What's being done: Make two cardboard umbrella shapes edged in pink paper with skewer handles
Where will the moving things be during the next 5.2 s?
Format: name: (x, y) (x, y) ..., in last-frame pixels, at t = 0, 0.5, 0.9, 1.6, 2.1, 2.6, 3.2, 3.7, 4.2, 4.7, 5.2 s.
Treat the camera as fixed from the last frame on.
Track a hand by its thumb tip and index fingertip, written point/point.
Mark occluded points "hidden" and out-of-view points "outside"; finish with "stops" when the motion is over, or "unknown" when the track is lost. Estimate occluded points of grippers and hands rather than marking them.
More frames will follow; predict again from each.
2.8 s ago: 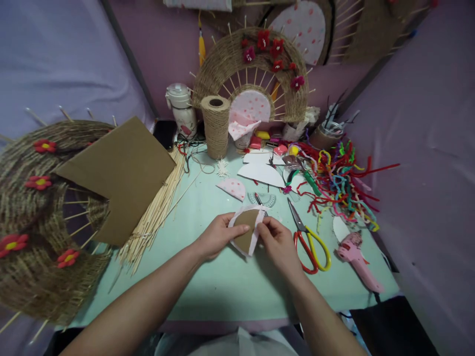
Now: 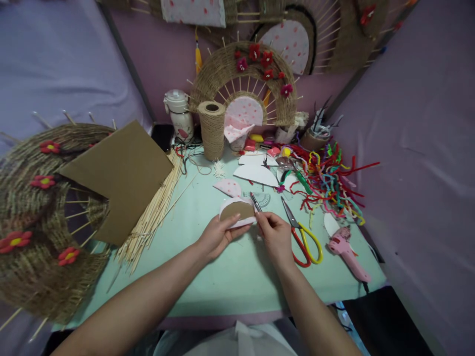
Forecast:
cardboard semicircle edged in pink paper: (237, 213) (239, 212) (231, 207) (229, 203) (227, 205) (227, 204) (226, 205) (226, 205) (227, 206) (229, 207) (230, 209)
pink hot glue gun: (346, 252) (346, 252) (346, 252) (346, 246) (370, 256) (287, 241) (278, 243) stops
left hand: (241, 215)/(244, 208) (242, 215)/(246, 209) (239, 209)/(242, 208) (231, 205)/(233, 203) (229, 205)/(231, 202) (231, 204)/(234, 203) (231, 206)/(232, 202) (231, 205)/(233, 203) (232, 206)/(234, 203) (234, 207)/(235, 205) (235, 208)/(237, 208)
right hand: (257, 213)/(256, 220) (257, 215)/(258, 219) (256, 212)/(250, 220) (342, 252)/(352, 244) (366, 269)/(365, 262) (277, 249)/(268, 245) (270, 251)/(263, 238) (269, 249)/(262, 229) (269, 249)/(264, 230) (272, 247)/(264, 239) (272, 247)/(264, 239)

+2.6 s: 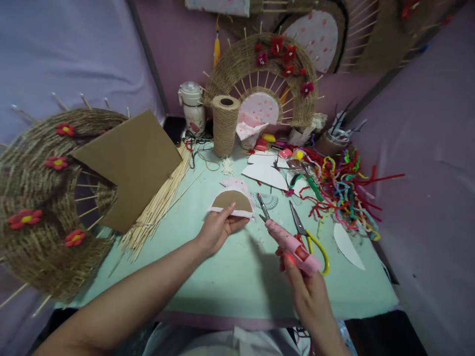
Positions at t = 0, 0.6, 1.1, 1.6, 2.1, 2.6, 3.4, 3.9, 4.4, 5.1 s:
cardboard semicircle edged in pink paper: (232, 203) (232, 203) (232, 203) (233, 204) (234, 206) (236, 207) (239, 212) (241, 215) (243, 217) (244, 221)
pink hot glue gun: (294, 248) (283, 248) (283, 248) (284, 248) (284, 247) (285, 247) (287, 246) (288, 246) (289, 245) (298, 246)
left hand: (237, 203)/(240, 202) (237, 204)/(238, 201) (237, 204)/(239, 202) (238, 205)/(239, 203) (240, 206)/(241, 204) (241, 208)/(243, 207) (247, 212)/(249, 211) (248, 215)/(251, 214) (250, 218)/(254, 216) (253, 223)/(255, 223)
right hand: (283, 255)/(272, 249) (274, 256)/(267, 242) (273, 254)/(267, 232) (274, 254)/(269, 234) (277, 253)/(268, 243) (277, 252)/(268, 243) (279, 252)/(272, 239) (280, 252)/(272, 237) (280, 251)/(271, 236) (288, 254)/(279, 243)

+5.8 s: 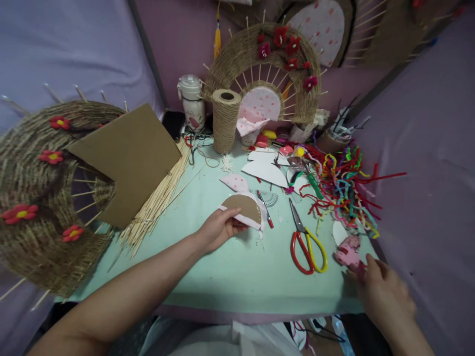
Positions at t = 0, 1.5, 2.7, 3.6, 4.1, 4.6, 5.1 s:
cardboard semicircle edged in pink paper: (243, 210) (242, 205) (245, 212) (249, 219) (247, 217) (252, 225) (248, 223)
left hand: (241, 209)/(245, 204) (243, 208)/(246, 206) (249, 216)/(252, 212) (255, 223)/(256, 218) (254, 221)/(256, 216) (257, 230)/(260, 225) (256, 227)/(256, 225)
right hand: (353, 260)/(364, 252) (271, 212)/(261, 219) (266, 214)/(265, 227) (266, 215)/(266, 226) unknown

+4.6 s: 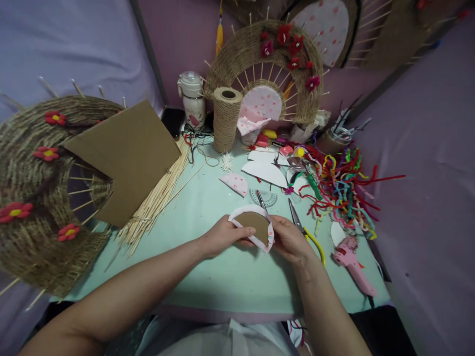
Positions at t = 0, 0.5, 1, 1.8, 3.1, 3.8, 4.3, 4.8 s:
cardboard semicircle edged in pink paper: (252, 225) (248, 223) (248, 222) (244, 218) (242, 214) (240, 212) (241, 214) (246, 211)
pink hot glue gun: (352, 264) (352, 264) (352, 264) (352, 264) (352, 264) (358, 262) (355, 265) (286, 244)
left hand: (258, 231)/(260, 226) (256, 228)/(256, 225) (255, 226)/(254, 226) (253, 221)/(253, 218) (245, 208)/(245, 209) (244, 206)/(244, 205) (240, 207)/(242, 210) (243, 218)/(245, 223)
right hand: (266, 215)/(263, 229) (263, 218)/(262, 226) (265, 219)/(262, 230) (264, 222)/(263, 234) (287, 223)/(283, 218) (356, 267)/(358, 262) (345, 275)/(334, 254) (272, 250)/(267, 241)

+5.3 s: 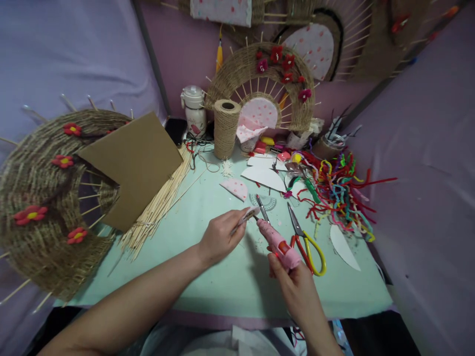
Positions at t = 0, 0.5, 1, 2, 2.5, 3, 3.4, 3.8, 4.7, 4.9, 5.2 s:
left hand: (244, 225)/(255, 210) (243, 224)/(253, 209) (243, 222)/(248, 221) (243, 222)/(242, 228) (243, 222)/(241, 229) (244, 222)/(242, 230) (244, 223)/(241, 231) (244, 223)/(243, 231) (245, 224)/(246, 229) stops
right hand: (269, 253)/(266, 254) (269, 256)/(267, 256) (269, 253)/(271, 258) (272, 252)/(276, 254) (273, 251)/(277, 254) unknown

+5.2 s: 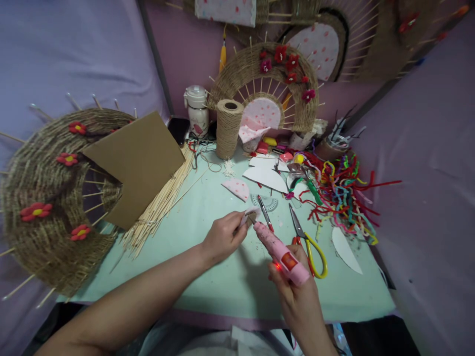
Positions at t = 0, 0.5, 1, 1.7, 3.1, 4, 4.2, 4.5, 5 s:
cardboard semicircle edged in pink paper: (249, 218) (248, 218) (247, 222) (251, 220) (250, 223) (255, 234) (253, 233) (256, 243) (252, 242)
pink hot glue gun: (282, 255) (280, 255) (316, 260) (350, 259) stops
left hand: (247, 224)/(248, 229) (247, 224)/(249, 227) (245, 216)/(245, 223) (251, 223)/(255, 219) (255, 223)/(257, 220) (258, 236)/(260, 235) (258, 236)/(260, 233) (256, 248)/(260, 246) (254, 245)/(256, 244)
right hand: (272, 259)/(274, 261) (271, 260)/(273, 264) (300, 261)/(299, 252) (347, 250)/(349, 242) (263, 221)/(259, 225) (265, 223)/(260, 229) (264, 224)/(260, 230) (262, 222)/(260, 235) (261, 228)/(258, 233)

